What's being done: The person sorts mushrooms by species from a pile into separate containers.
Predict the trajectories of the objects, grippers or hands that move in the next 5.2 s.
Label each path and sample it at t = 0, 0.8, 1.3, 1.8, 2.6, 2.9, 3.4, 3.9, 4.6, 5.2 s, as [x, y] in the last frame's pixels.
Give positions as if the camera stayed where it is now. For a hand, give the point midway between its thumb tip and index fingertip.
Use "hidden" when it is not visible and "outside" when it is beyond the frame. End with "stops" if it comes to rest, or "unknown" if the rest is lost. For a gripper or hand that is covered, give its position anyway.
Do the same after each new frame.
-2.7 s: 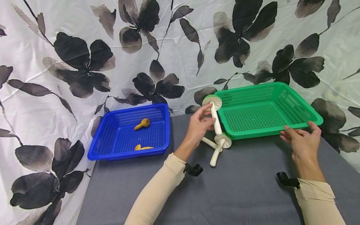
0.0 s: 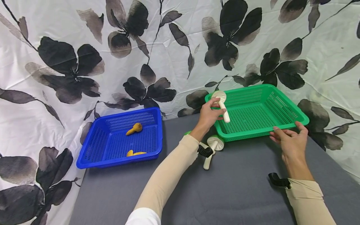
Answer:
green-capped white mushroom: [222, 105] [222, 108] [245, 122] stops
left hand: [228, 104] [226, 104] [219, 108] [207, 117] [204, 132] [205, 137] [207, 144] [209, 149] [213, 152] [215, 153]

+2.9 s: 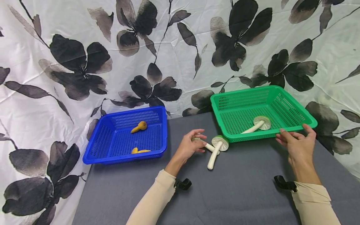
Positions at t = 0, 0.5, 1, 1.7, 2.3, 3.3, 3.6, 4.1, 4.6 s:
green-capped white mushroom: [217, 149] [217, 149] [217, 149] [217, 150] [216, 150] [209, 141] [209, 134] [210, 128] [211, 122]
left hand: [210, 137] [212, 144] [214, 149] [218, 152] [219, 153] [213, 144] [212, 137] [214, 131] [214, 125]

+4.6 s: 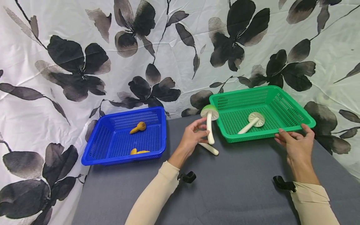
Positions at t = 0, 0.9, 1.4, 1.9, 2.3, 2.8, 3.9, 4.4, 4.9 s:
green-capped white mushroom: [210, 122] [215, 117] [220, 113] [225, 109] [228, 108] [226, 119] stops
left hand: [213, 125] [218, 119] [223, 114] [228, 111] [231, 110] [231, 114] [210, 131] [210, 140] [206, 143]

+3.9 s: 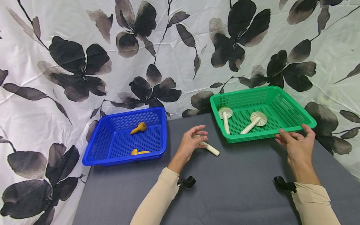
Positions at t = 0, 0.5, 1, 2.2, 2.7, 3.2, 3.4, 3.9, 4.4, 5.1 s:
green-capped white mushroom: [204, 144] [204, 144] [202, 144] [196, 147] [197, 149] [199, 143] [200, 138] [203, 129] [206, 123] [215, 116]
left hand: [210, 131] [211, 141] [207, 144] [200, 145] [201, 147] [203, 141] [204, 137] [207, 128] [211, 122] [219, 114]

